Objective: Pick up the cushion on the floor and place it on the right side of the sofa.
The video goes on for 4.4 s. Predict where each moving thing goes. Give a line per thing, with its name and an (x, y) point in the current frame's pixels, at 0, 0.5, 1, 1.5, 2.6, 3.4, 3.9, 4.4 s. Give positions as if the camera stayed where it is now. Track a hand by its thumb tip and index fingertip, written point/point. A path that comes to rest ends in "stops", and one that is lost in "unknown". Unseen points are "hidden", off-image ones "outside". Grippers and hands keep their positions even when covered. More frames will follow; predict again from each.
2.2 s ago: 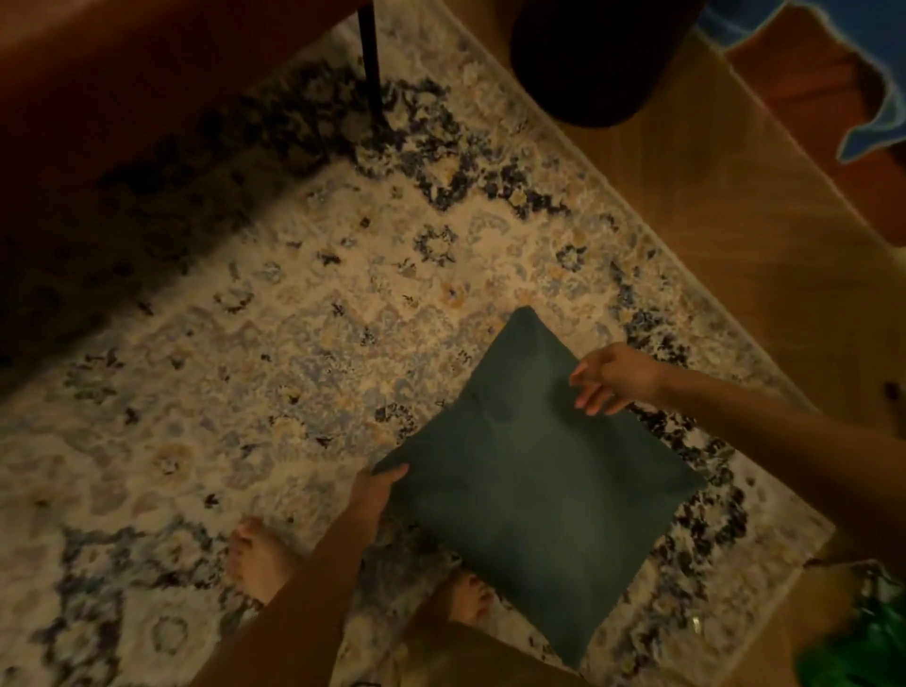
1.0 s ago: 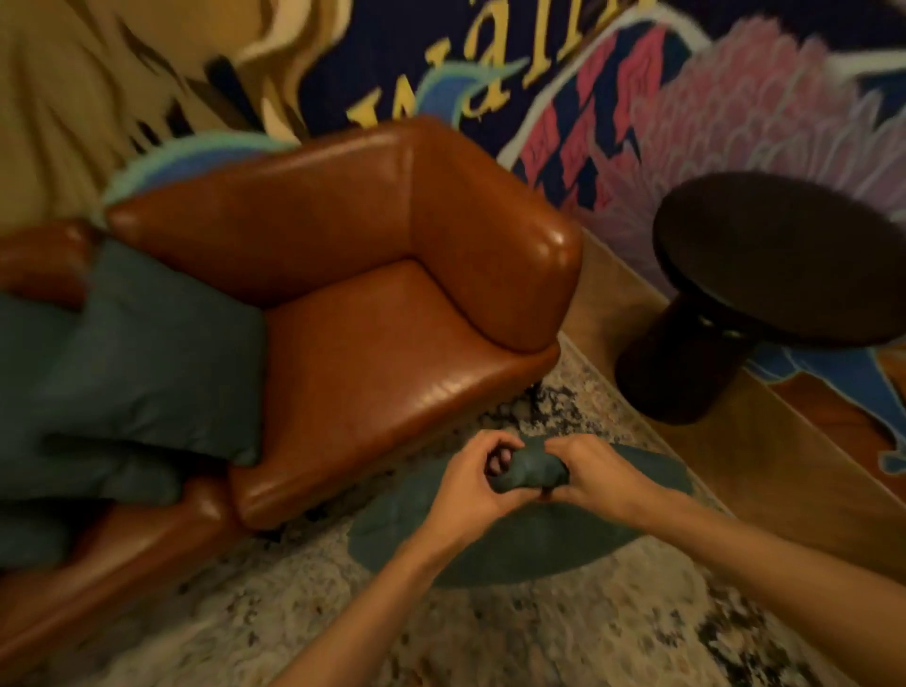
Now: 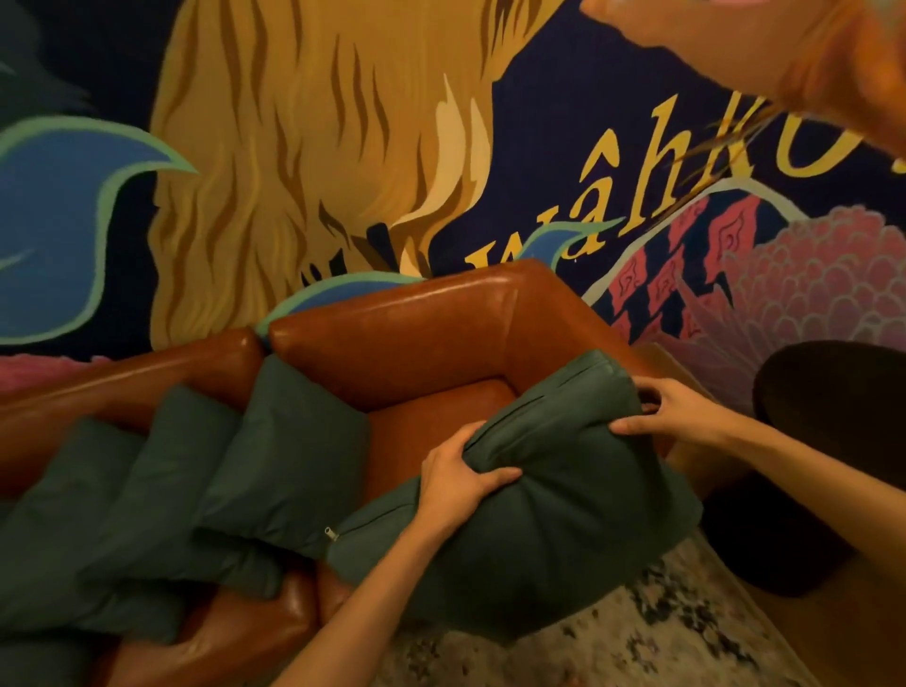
dark green cushion: (538, 510) (513, 359) (458, 337) (435, 287) (425, 233) (480, 385) (481, 363) (484, 366)
left hand: (525, 470)/(497, 424) (436, 333)/(429, 322) (372, 350)/(385, 361) (422, 226)/(395, 214) (336, 171)/(337, 178) (393, 390)/(406, 382) (400, 335)/(402, 334) (457, 377)/(465, 339)
right hand: (607, 423)/(597, 389) (642, 283)/(623, 307) (486, 257)/(494, 249) (436, 261)/(437, 243) (500, 182)/(509, 192) (556, 361)/(553, 368) (569, 365)/(574, 377) (521, 388)/(530, 347)

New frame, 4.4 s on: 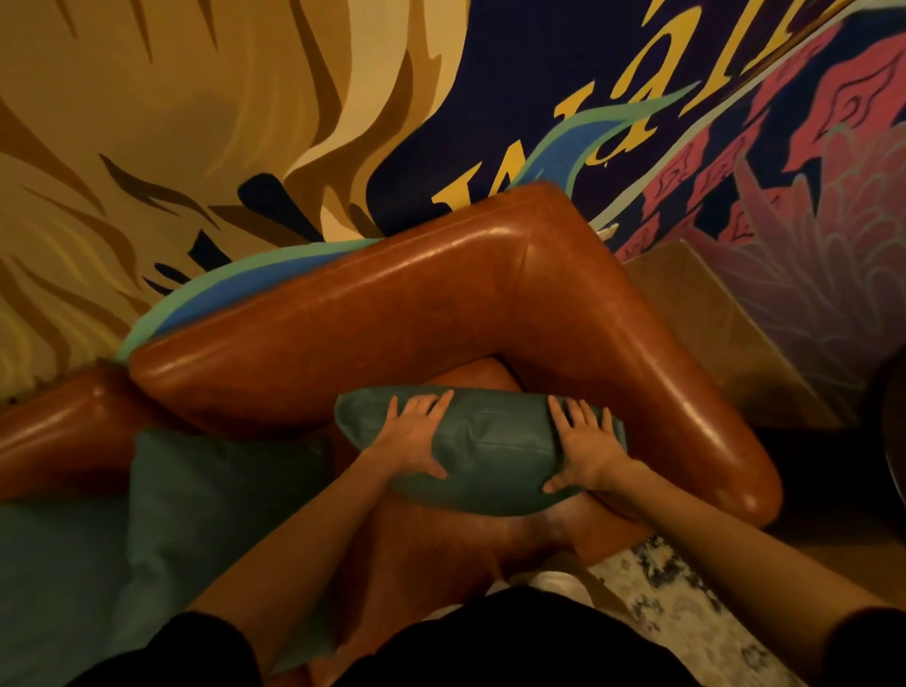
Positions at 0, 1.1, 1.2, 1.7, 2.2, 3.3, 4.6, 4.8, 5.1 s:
dark green cushion: (484, 448) (498, 480) (498, 481) (497, 489) (498, 480) (510, 406) (519, 408) (514, 404) (504, 399)
left hand: (443, 477)/(449, 392) (468, 498)/(466, 431) (482, 507)/(473, 429) (491, 487)/(488, 455) (399, 486)/(413, 415) (419, 339)/(431, 296) (491, 392)/(495, 350) (489, 398)/(494, 362) (426, 455)/(438, 449)
right hand: (545, 492)/(553, 397) (538, 510)/(534, 423) (525, 514)/(516, 423) (511, 489)/(511, 460) (607, 489)/(598, 448) (604, 436)/(621, 413) (573, 425)/(579, 382) (548, 430)/(551, 386) (500, 451)/(492, 444)

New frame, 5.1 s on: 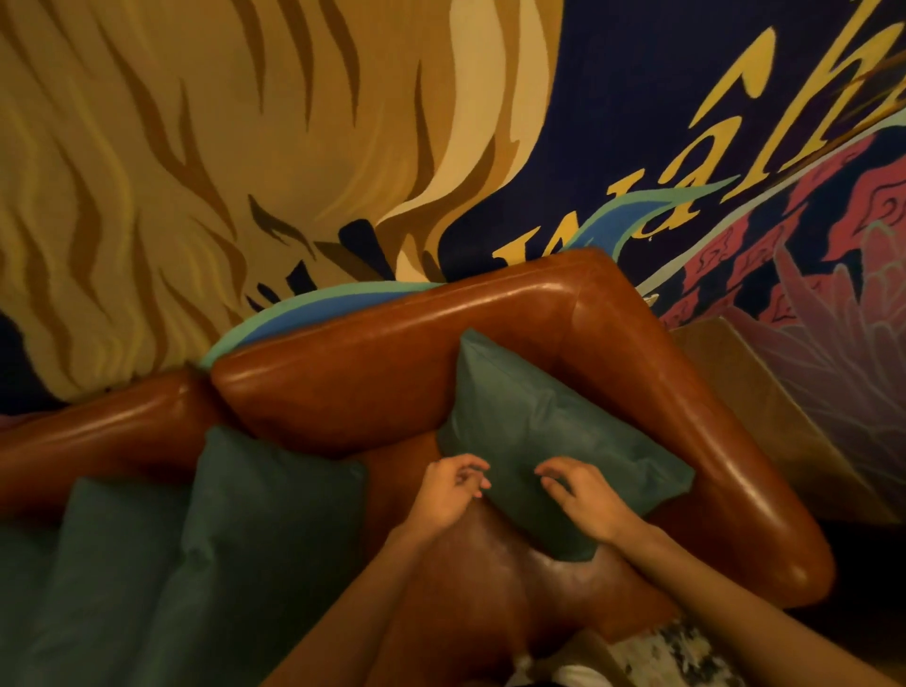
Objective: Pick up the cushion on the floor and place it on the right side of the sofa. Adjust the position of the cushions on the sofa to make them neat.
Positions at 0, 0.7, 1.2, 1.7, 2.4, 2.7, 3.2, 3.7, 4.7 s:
dark green cushion: (255, 559) (255, 559) (255, 559) (253, 566) (274, 569) (310, 567) (339, 545) (296, 492) (456, 497)
left hand: (474, 476)/(485, 472) (360, 576)/(366, 558) (268, 648)/(284, 629) (168, 652)/(138, 641) (185, 647)/(176, 616) (178, 642)/(192, 591) (160, 533)/(159, 512) (162, 452)/(154, 436) (369, 395)/(372, 383)
right hand: (544, 480)/(536, 475) (487, 530)/(464, 535) (386, 552)/(376, 565) (267, 591)/(263, 606) (256, 586)/(246, 528) (304, 589)/(262, 486) (329, 552)/(336, 497) (433, 451)/(471, 449) (565, 551)/(574, 546)

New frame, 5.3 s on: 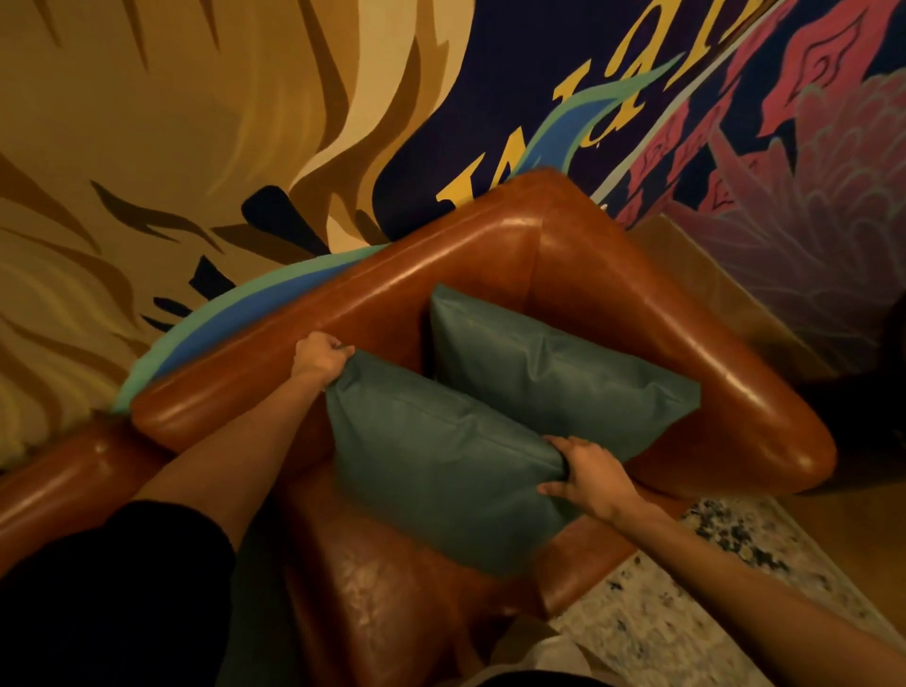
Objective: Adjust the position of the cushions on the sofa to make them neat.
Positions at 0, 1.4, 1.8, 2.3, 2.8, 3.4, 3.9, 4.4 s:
dark green cushion: (555, 375) (555, 375) (550, 379) (554, 380) (558, 396) (489, 381) stops
dark green cushion: (446, 460) (425, 460) (451, 464) (441, 453) (446, 463) (446, 462) (446, 460) (453, 442)
left hand: (350, 346)/(345, 353) (316, 412)/(298, 394) (400, 436)/(377, 455) (438, 467)/(409, 474) (436, 467)/(416, 473) (358, 547)/(360, 538) outside outside
right hand: (536, 491)/(543, 436) (505, 503)/(503, 440) (564, 401)/(581, 354) (560, 392)/(577, 370) (563, 415)/(591, 377) (444, 501)/(455, 427) (429, 483)/(418, 416) (205, 632)/(193, 608)

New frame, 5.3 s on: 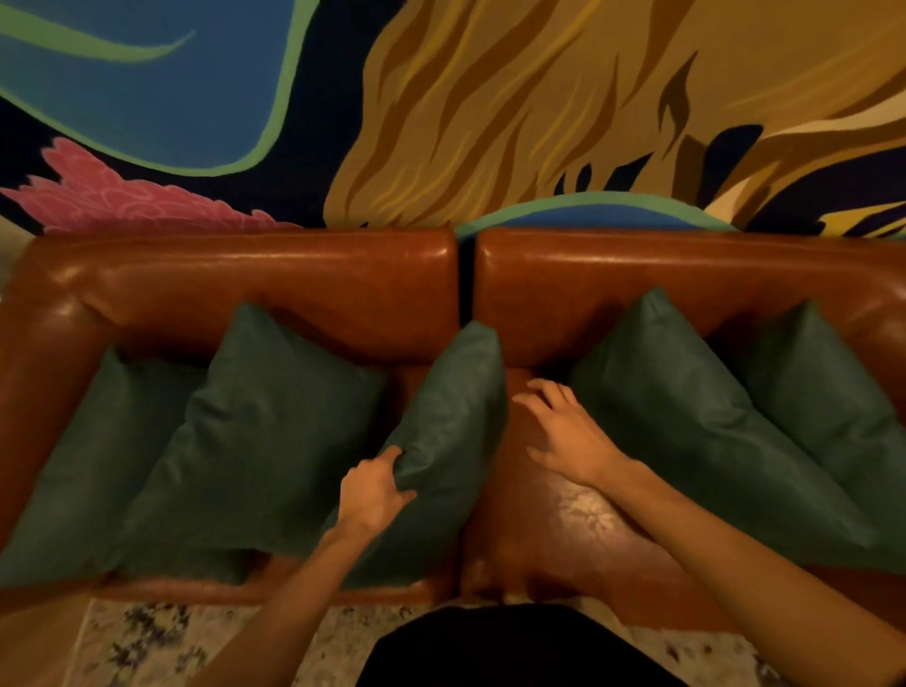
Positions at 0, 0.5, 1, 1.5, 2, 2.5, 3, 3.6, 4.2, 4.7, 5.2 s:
dark green cushion: (436, 453) (468, 481) (480, 475) (479, 380) (483, 360) (483, 355) stops
dark green cushion: (252, 442) (252, 442) (252, 442) (252, 442) (252, 442) (252, 442) (252, 442) (252, 442) (252, 442) (252, 442) (222, 436)
dark green cushion: (92, 460) (92, 460) (92, 460) (92, 460) (92, 460) (92, 460) (92, 460) (92, 460) (92, 460) (92, 460) (130, 455)
left hand: (415, 492)/(400, 454) (436, 519)/(453, 464) (438, 497)/(438, 433) (446, 381)/(451, 330) (447, 340)/(442, 295) (443, 322)/(443, 289) (489, 426)/(496, 436) (471, 615)/(487, 616) (240, 627)/(254, 631) (40, 505)/(40, 497) (75, 470)/(62, 453)
right hand: (527, 451)/(515, 395) (552, 502)/(523, 410) (547, 480)/(525, 421) (547, 382)/(532, 328) (545, 344)/(544, 299) (546, 319)/(554, 288) (531, 418)/(527, 415) (515, 603)/(507, 594) (310, 612)/(306, 617) (201, 483)/(200, 485) (183, 425)/(157, 405)

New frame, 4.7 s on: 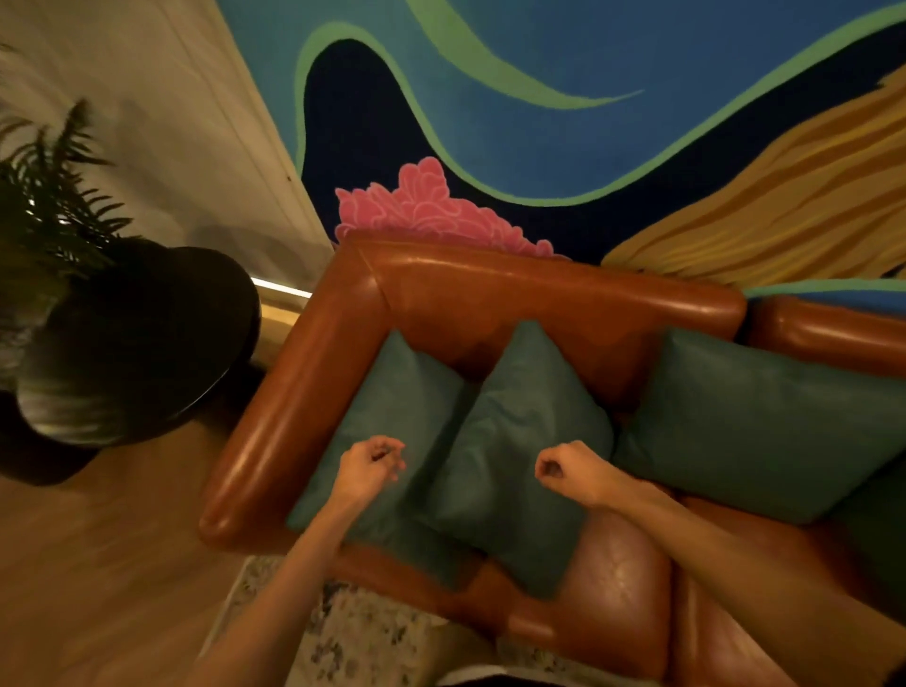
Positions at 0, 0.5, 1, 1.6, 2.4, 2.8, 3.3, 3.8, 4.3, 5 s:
dark green cushion: (521, 446) (518, 449) (538, 459) (555, 467) (556, 462) (551, 461) (553, 457) (548, 451) (491, 471) (494, 485)
dark green cushion: (389, 439) (400, 439) (416, 443) (427, 401) (433, 370) (429, 370) stops
left hand: (391, 462)/(401, 455) (370, 437)/(348, 418) (412, 423)/(392, 422) (443, 405)/(419, 346) (434, 366)/(427, 316) (433, 374)/(415, 324) (537, 459)/(499, 419) (517, 473)/(497, 416) (451, 481)/(457, 420) (445, 488)/(435, 448)
right hand: (548, 480)/(542, 482) (498, 420)/(466, 395) (545, 456)/(501, 412) (558, 439)/(519, 416) (556, 434)/(527, 414) (550, 429)/(522, 412) (552, 431)/(519, 408) (552, 431)/(517, 400) (568, 452)/(531, 388) (564, 449)/(551, 419)

